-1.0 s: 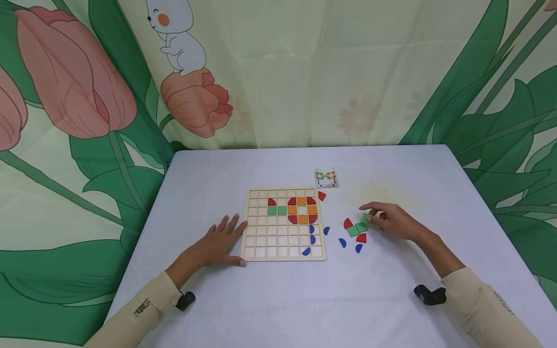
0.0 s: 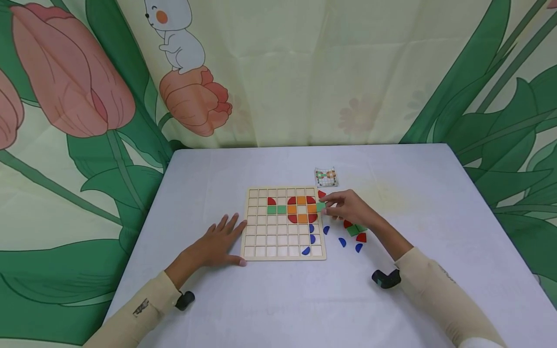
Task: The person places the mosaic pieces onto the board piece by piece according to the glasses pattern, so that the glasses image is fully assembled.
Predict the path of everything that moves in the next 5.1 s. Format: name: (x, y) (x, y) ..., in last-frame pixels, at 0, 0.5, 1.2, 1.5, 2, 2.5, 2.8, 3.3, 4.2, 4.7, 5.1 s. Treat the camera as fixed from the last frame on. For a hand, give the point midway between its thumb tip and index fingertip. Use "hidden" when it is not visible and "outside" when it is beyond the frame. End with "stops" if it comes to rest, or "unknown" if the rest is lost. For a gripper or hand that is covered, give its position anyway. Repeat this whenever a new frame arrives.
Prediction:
green square tile: (320, 207) (295, 201) (272, 197) (267, 199) (262, 201) stops
right hand: (324, 208) (299, 202) (274, 198) (269, 200) (264, 203) (265, 203) (268, 200) (301, 197) (325, 194) stops

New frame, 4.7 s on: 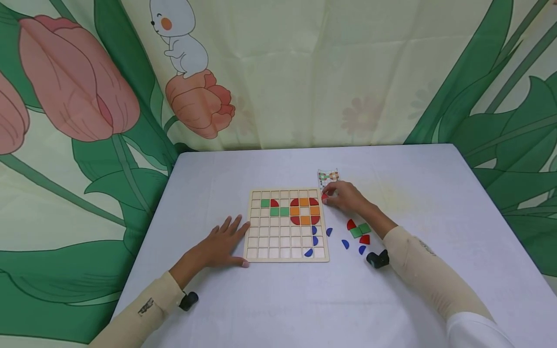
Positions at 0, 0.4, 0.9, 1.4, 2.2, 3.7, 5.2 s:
red quarter-circle tile: (325, 197) (325, 196) (325, 193) (319, 191) (295, 193) (257, 203) (255, 204)
right hand: (326, 198) (325, 197) (325, 193) (320, 192) (297, 194) (261, 204) (295, 200)

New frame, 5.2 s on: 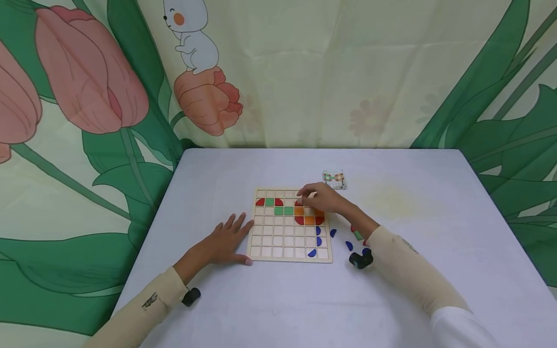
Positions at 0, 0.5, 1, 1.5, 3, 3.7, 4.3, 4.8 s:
green square tile: (368, 231) (368, 231) (369, 230) (370, 231) (318, 210) (281, 209) (265, 210) (259, 210)
right hand: (301, 200) (349, 216) (369, 229) (373, 233) (319, 212) (285, 211) (269, 211) (263, 212)

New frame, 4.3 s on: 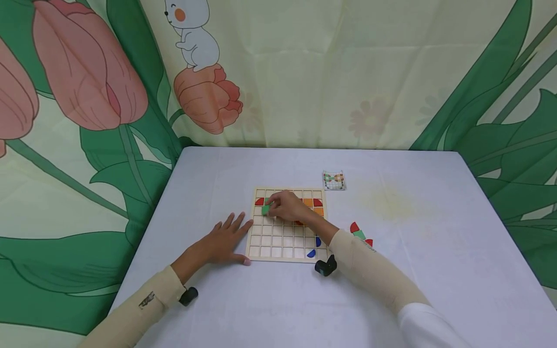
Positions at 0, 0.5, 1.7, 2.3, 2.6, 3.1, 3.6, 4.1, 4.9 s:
red quarter-circle tile: (354, 227) (354, 227) (354, 227) (354, 227) (354, 227) (354, 227) (353, 225) (346, 222) (313, 213)
right hand: (269, 211) (263, 212) (292, 210) (347, 216) (355, 222) (357, 226) (353, 227) (346, 227) (315, 216)

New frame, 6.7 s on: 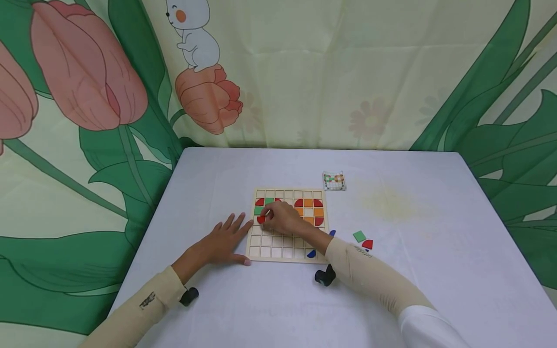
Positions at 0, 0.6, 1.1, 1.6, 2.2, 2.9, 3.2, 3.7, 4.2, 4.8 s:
right hand: (263, 223) (262, 222) (262, 221) (265, 222) (314, 225) (363, 238) (363, 239) (364, 240) (364, 240) (353, 235)

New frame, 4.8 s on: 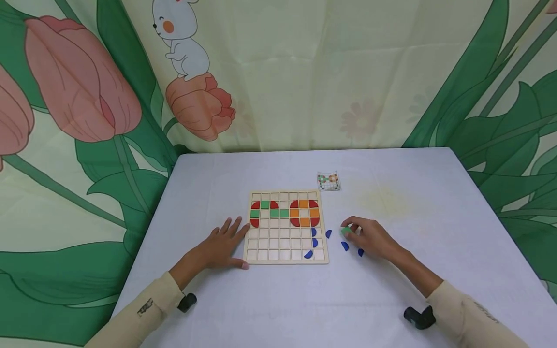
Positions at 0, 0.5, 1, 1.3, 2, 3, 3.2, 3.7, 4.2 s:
green square tile: (346, 230) (320, 228) (300, 225) (290, 219) (275, 219) (263, 222) stops
right hand: (347, 232) (323, 232) (304, 226) (293, 221) (278, 221) (265, 225) stops

